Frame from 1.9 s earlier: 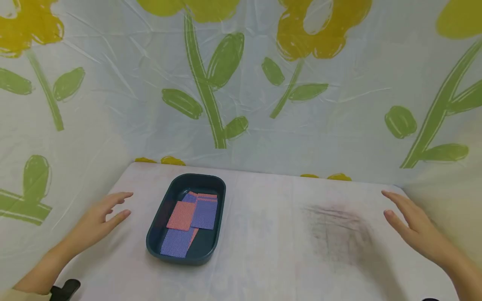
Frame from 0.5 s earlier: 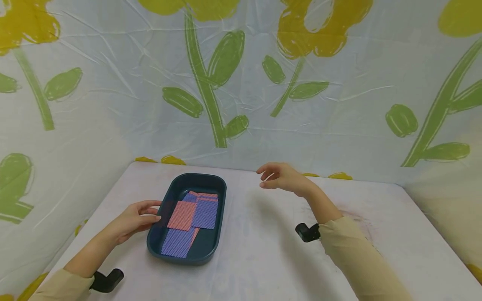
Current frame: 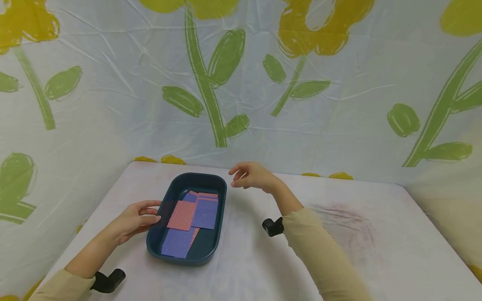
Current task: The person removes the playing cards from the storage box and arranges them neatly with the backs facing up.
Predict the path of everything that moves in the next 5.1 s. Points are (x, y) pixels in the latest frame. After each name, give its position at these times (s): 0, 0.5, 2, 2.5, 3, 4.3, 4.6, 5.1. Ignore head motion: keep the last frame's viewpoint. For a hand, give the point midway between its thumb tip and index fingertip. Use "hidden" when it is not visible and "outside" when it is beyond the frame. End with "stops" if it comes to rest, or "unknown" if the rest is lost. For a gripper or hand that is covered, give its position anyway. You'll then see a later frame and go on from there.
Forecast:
blue-backed playing card: (205, 214) (205, 214) (201, 219) (193, 215) (192, 212) (192, 201) (201, 195) (218, 189)
right hand: (239, 181) (218, 184) (205, 208) (199, 203) (200, 200) (204, 188) (214, 181) (233, 177)

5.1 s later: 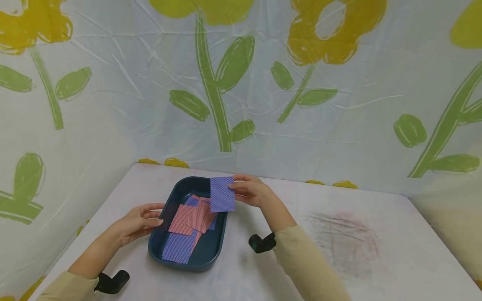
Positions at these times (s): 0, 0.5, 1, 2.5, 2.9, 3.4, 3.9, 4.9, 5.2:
blue-backed playing card: (222, 194) (240, 196) (248, 202) (251, 188) stops
right hand: (238, 182) (257, 187) (265, 194) (268, 185) (267, 185) (263, 184) (250, 178) (217, 180) (209, 184)

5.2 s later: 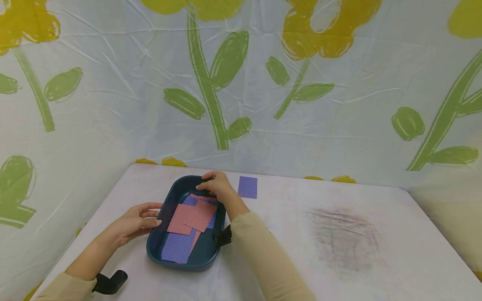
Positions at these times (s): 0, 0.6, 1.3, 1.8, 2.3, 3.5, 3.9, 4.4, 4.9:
red-backed playing card: (200, 216) (200, 216) (196, 213) (192, 210) (190, 206) (185, 198) (187, 195) (190, 193) (202, 193)
right hand: (207, 183) (208, 208) (205, 209) (201, 206) (204, 201) (202, 192) (204, 188) (207, 183) (218, 184)

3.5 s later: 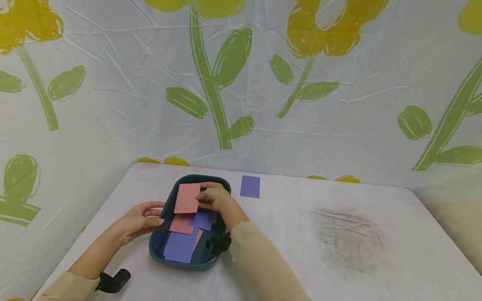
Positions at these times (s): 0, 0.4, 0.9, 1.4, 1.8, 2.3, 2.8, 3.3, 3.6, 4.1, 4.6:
red-backed playing card: (188, 198) (189, 195) (193, 193) (204, 193) (214, 196) (225, 197) (246, 197) (261, 200) (268, 198) (273, 192) (273, 190)
right hand: (204, 191) (206, 187) (210, 183) (221, 183) (231, 186) (242, 187) (264, 189) (279, 193) (285, 192) (291, 188) (289, 186)

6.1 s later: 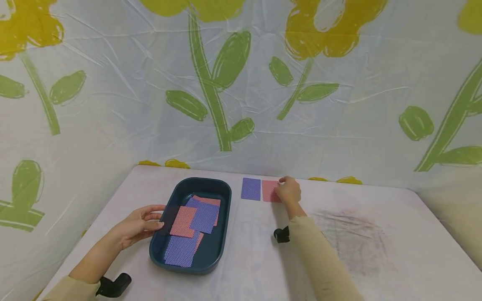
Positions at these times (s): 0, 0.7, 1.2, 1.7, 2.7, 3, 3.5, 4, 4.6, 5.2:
blue-backed playing card: (204, 217) (204, 217) (204, 217) (204, 217) (204, 217) (204, 217) (199, 219) (197, 219) (196, 216) (195, 212)
right hand: (287, 185) (261, 174) (243, 172) (223, 175) (207, 194) (208, 207) (207, 210) (206, 213) (207, 208) (209, 204)

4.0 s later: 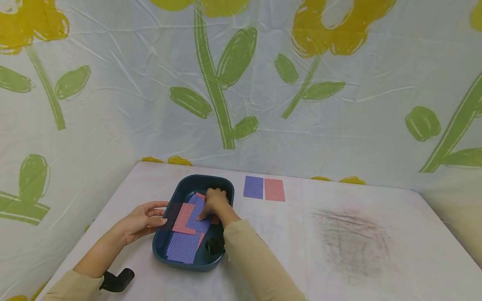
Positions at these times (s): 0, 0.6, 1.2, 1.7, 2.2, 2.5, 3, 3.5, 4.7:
blue-backed playing card: (200, 217) (199, 214) (198, 210) (193, 202) (198, 196) (202, 192) (211, 186) (225, 183) (263, 181)
right hand: (209, 211) (210, 205) (212, 201) (210, 194) (215, 187) (218, 183) (226, 176) (240, 171) (278, 170)

